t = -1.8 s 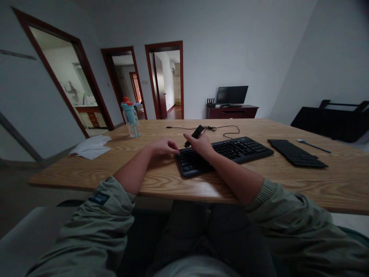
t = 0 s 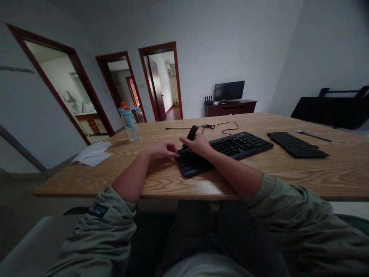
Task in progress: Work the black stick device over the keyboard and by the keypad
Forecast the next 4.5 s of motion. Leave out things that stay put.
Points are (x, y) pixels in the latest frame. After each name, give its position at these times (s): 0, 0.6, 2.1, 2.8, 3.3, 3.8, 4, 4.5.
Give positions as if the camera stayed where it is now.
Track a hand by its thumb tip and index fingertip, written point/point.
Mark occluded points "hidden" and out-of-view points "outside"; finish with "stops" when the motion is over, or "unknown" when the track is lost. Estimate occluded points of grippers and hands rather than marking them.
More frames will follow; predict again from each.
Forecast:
black stick device: (191, 135) (189, 136) (190, 137) (192, 138) (188, 135) (186, 133) (183, 132) (179, 131)
right hand: (180, 139)/(187, 147) (180, 143)/(186, 148) (180, 145)/(187, 149) (181, 147)/(186, 149) (180, 142)/(181, 144) (178, 138)/(178, 141) (175, 137)/(176, 141) (172, 136)/(174, 142)

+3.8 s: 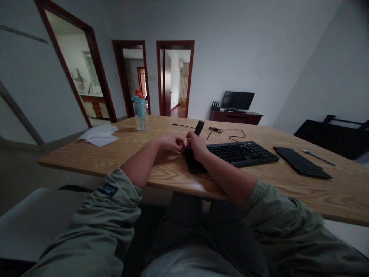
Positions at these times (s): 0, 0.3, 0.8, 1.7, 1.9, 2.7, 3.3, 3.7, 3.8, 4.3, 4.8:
black stick device: (198, 131) (195, 130) (191, 128) (207, 132) (204, 134) (206, 136) (206, 134) (206, 134) (206, 134) (207, 132) (208, 131)
left hand: (180, 152)/(183, 150) (179, 151)/(183, 151) (179, 150)/(182, 149) (188, 149)/(189, 147) (189, 149)/(188, 147) (189, 145)/(189, 141) (189, 144)/(189, 143) (190, 145)/(189, 142) (189, 143)/(188, 141) (190, 147)/(190, 142) (190, 148)/(192, 138)
right hand: (188, 135)/(188, 137) (186, 132)/(186, 137) (183, 131)/(184, 137) (200, 127)/(197, 140) (194, 130)/(194, 142) (196, 142)/(195, 142) (195, 140)/(194, 139) (197, 140)/(195, 140) (197, 139)/(195, 139) (197, 138)/(196, 138) (197, 135)/(196, 136)

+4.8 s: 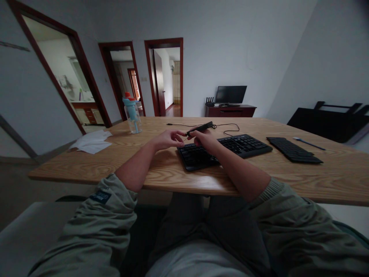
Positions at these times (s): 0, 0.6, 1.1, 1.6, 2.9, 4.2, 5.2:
black stick device: (201, 129) (200, 128) (199, 128) (199, 129) (185, 120) (191, 122) (193, 122)
left hand: (184, 146)/(186, 136) (183, 146)/(186, 137) (184, 146)/(187, 137) (183, 145)/(186, 136) (189, 130)/(186, 126) (191, 132)/(188, 129) (192, 132)/(190, 130)
right hand: (190, 133)/(189, 134) (191, 134)/(190, 136) (189, 134)/(191, 138) (189, 134)/(192, 140) (188, 139)/(188, 140) (185, 141)/(187, 143) (188, 136)/(189, 140)

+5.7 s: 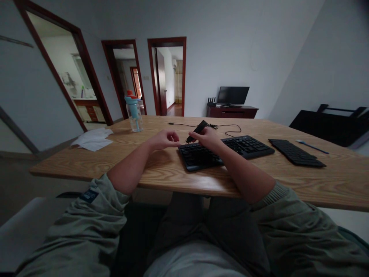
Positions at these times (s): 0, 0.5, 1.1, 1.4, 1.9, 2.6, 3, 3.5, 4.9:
black stick device: (197, 131) (196, 133) (196, 132) (196, 133) (196, 133) (197, 132) (196, 135) hidden (176, 129)
left hand: (183, 145)/(181, 143) (181, 151)/(184, 150) (180, 151)/(183, 151) (179, 151)/(183, 152) (179, 151)/(183, 152) (180, 150)/(183, 151) (181, 152)/(184, 153) (179, 152)/(178, 150) (170, 143)/(168, 146)
right hand: (188, 134)/(192, 139) (188, 136)/(193, 141) (189, 137)/(193, 141) (189, 138)/(193, 141) (190, 140)/(192, 140) (190, 135)/(193, 140) (190, 142)/(190, 141) unknown

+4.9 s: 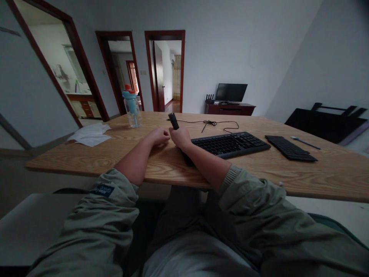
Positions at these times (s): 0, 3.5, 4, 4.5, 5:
black stick device: (175, 125) outside outside (368, 126) (215, 125)
left hand: (169, 139)/(167, 142) (169, 137)/(166, 139) (169, 137)/(166, 139) (171, 139)/(168, 141) (176, 140)/(175, 141)
right hand: (171, 129)/(172, 135) (351, 140)/(358, 139) unknown

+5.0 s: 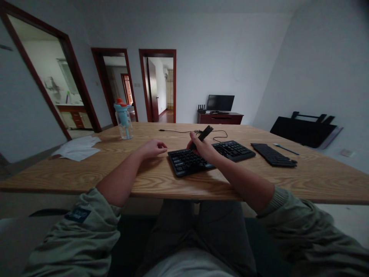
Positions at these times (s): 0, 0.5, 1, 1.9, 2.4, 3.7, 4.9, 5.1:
black stick device: (202, 136) (202, 145) stops
left hand: (167, 151)/(166, 151) (184, 164)/(183, 165) (185, 167)/(184, 165) (186, 169)/(185, 169) (186, 168)/(185, 171) (186, 170)/(187, 170) (182, 165)/(183, 164) (182, 165)/(183, 165)
right hand: (190, 132)/(189, 150) (187, 148)/(187, 154) (188, 146)/(187, 149) (187, 147)/(190, 156) (185, 148)/(191, 158) (185, 150)/(189, 160) (187, 150)/(191, 160) (188, 148)/(192, 158)

